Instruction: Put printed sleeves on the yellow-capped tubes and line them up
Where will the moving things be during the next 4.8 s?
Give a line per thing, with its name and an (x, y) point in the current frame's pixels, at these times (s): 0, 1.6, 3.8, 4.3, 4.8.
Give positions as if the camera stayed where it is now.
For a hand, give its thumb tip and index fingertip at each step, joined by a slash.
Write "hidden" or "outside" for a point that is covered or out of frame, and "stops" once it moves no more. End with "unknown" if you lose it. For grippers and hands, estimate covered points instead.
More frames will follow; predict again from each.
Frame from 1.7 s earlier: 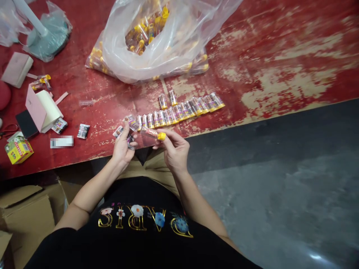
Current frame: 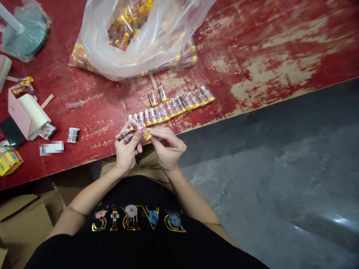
yellow-capped tube: (142, 130) (164, 94) stops
bunch of printed sleeves: (125, 137) (123, 120) hidden (104, 92) (87, 115)
clear plastic bag of tubes: (137, 37) (137, 37) (139, 18) (131, 30) (136, 35)
left hand: (142, 131)/(133, 117) (130, 111)/(130, 109) (110, 69)/(114, 72) (105, 91)/(109, 94) (97, 104)/(101, 114)
right hand: (149, 135)/(148, 133) (162, 89)/(165, 90) (118, 49)/(115, 42) (105, 70)/(109, 67) (130, 99)/(129, 87)

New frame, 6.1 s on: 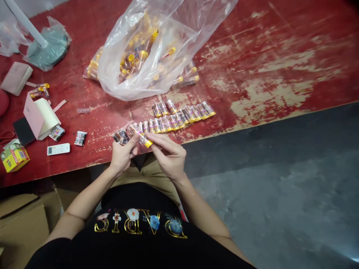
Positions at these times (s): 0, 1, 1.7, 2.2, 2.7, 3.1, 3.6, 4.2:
yellow-capped tube: (141, 137) (155, 109) (147, 111) stops
yellow-capped tube: hidden hidden hidden hidden hidden (127, 67) (151, 52) (129, 68)
bunch of printed sleeves: (121, 137) (126, 136) (122, 133) (111, 134) (92, 128) (94, 126) (98, 130) (91, 130)
left hand: (142, 134)/(135, 123) (135, 128)/(135, 125) (133, 127)/(133, 125) (124, 127)/(122, 132) (103, 119)/(103, 124) (101, 116)/(104, 125) (107, 122)/(108, 133) (98, 120)/(100, 132)
right hand: (152, 145)/(146, 135) (156, 120)/(152, 118) (137, 132)/(135, 132) (136, 128)/(138, 138) (124, 81)/(122, 77) (128, 65)/(127, 72) (144, 58)/(144, 58) (129, 73)/(129, 71)

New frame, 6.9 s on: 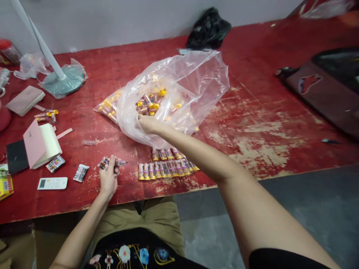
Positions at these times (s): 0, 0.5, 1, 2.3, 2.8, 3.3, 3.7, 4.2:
yellow-capped tube: hidden hidden hidden hidden hidden (146, 99) (162, 150) (163, 190)
bunch of printed sleeves: (105, 163) (107, 157) (129, 136) (114, 124) (118, 124) (100, 125) (106, 152) (118, 177)
left hand: (116, 155)/(113, 164) (118, 150)/(114, 159) (138, 138)/(132, 139) (111, 121)/(111, 122) (113, 119)/(114, 122) (109, 120)/(111, 123) (117, 145)/(116, 153) (133, 174)/(133, 178)
right hand: (139, 124)/(137, 122) (150, 111)/(147, 110) (137, 133)/(135, 132) unknown

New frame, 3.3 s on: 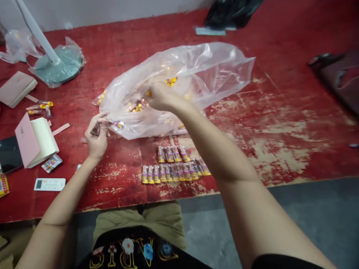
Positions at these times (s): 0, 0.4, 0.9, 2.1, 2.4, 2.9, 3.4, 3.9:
yellow-capped tube: (150, 93) (175, 161) (177, 211) (170, 246) (160, 232) (163, 240) (163, 251) (164, 254)
bunch of printed sleeves: (97, 129) (106, 163) (122, 196) (132, 204) (131, 205) (127, 202) (128, 201) (132, 205)
clear plastic bag of tubes: (168, 91) (170, 102) stops
left hand: (108, 123)/(110, 125) (119, 155)/(118, 162) (141, 195)/(139, 193) (158, 205)/(145, 198) (156, 211)/(143, 199) (151, 205)/(138, 197) (148, 199)/(138, 198) (153, 205)/(143, 202)
right hand: (144, 100)/(140, 97) (181, 170)/(176, 157) (183, 226)/(189, 219) (186, 244)/(175, 215) (178, 236)/(170, 203) (179, 241)/(173, 213) (179, 249)/(168, 215) (177, 249)/(164, 209)

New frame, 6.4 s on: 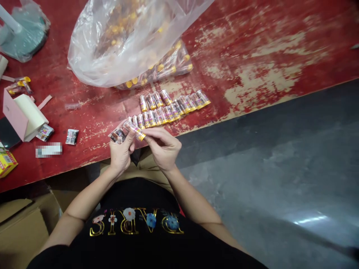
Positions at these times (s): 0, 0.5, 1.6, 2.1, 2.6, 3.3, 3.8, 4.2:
yellow-capped tube: (136, 131) (135, 105) stops
yellow-capped tube: hidden hidden hidden hidden hidden (125, 92) (145, 123) (139, 140)
bunch of printed sleeves: (118, 134) (104, 130) (84, 128) (76, 125) (74, 125) (84, 127) (101, 134) (102, 135)
left hand: (135, 129)/(129, 124) (111, 124)/(113, 120) (96, 119)/(99, 123) (85, 116)/(91, 125) (86, 117)/(87, 122) (94, 119)/(98, 123) (118, 128)/(118, 131) (124, 136)/(120, 124)
right hand: (146, 133)/(142, 131) (139, 112)/(137, 114) (117, 99)/(116, 109) unknown

